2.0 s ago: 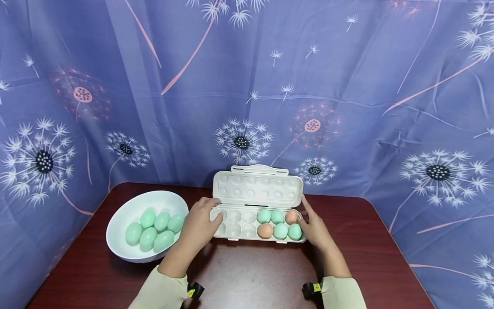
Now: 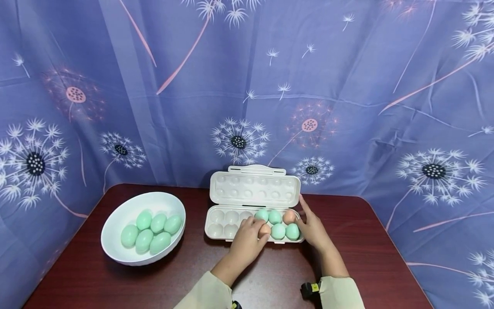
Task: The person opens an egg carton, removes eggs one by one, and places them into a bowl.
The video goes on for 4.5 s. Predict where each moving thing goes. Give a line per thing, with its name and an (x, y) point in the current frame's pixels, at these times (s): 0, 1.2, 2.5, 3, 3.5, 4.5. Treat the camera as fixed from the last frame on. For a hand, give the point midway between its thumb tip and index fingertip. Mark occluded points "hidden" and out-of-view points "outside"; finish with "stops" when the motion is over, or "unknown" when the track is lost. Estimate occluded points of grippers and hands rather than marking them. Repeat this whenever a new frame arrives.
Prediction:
brown egg: (264, 230) (264, 229) (252, 220) (239, 218) (226, 217) (178, 200)
left hand: (269, 229) (270, 229) (258, 218) (243, 216) (230, 215) (180, 197)

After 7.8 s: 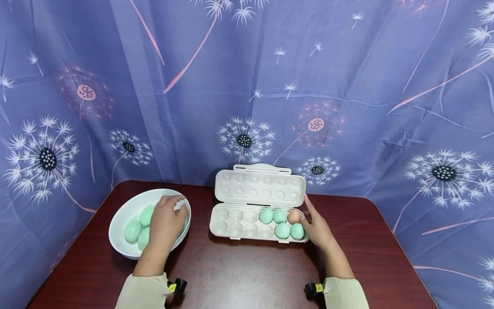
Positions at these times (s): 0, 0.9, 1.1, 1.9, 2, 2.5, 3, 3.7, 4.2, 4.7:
mint green egg: (266, 215) (266, 215) (266, 215) (266, 215) (267, 215) (268, 214) (268, 215) (267, 212) (264, 209) (251, 207)
left hand: (187, 201) (246, 211) (254, 212) (272, 212) (273, 212) (273, 214) (272, 214) (272, 211) (269, 208) (257, 206)

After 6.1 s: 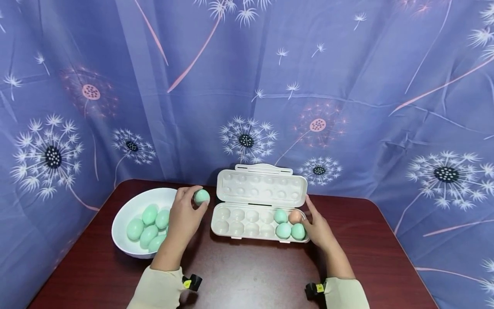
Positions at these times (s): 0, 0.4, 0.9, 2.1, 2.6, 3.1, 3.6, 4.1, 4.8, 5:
mint green egg: (201, 197) (186, 196) (170, 199) (170, 204) (171, 206) (174, 209) stops
left hand: (206, 194) (190, 191) (173, 195) (173, 202) (174, 206) (176, 208) (178, 209) (179, 208) (181, 205) (181, 204)

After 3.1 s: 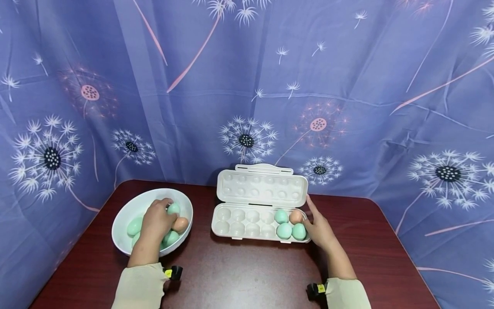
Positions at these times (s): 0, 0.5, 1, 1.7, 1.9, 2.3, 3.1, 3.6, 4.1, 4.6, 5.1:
left hand: (176, 209) (178, 209) (179, 209) (181, 205) (181, 205) (185, 198) (216, 201) (243, 213) (264, 224) (277, 228) (287, 228)

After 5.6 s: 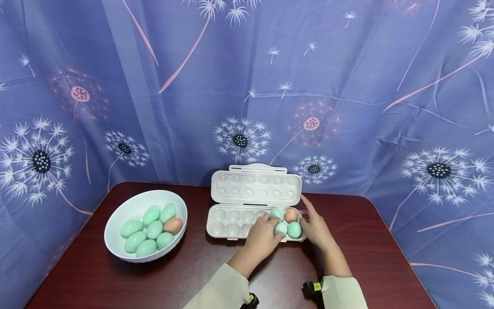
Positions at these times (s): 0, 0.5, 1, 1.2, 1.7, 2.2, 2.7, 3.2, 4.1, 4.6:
mint green egg: (280, 228) (281, 227) (281, 228) (281, 228) (280, 227) (275, 225) (262, 222) (240, 213) (196, 200) (174, 199)
left hand: (284, 228) (285, 228) (285, 228) (285, 228) (284, 226) (280, 223) (267, 221) (245, 212) (201, 198) (177, 195)

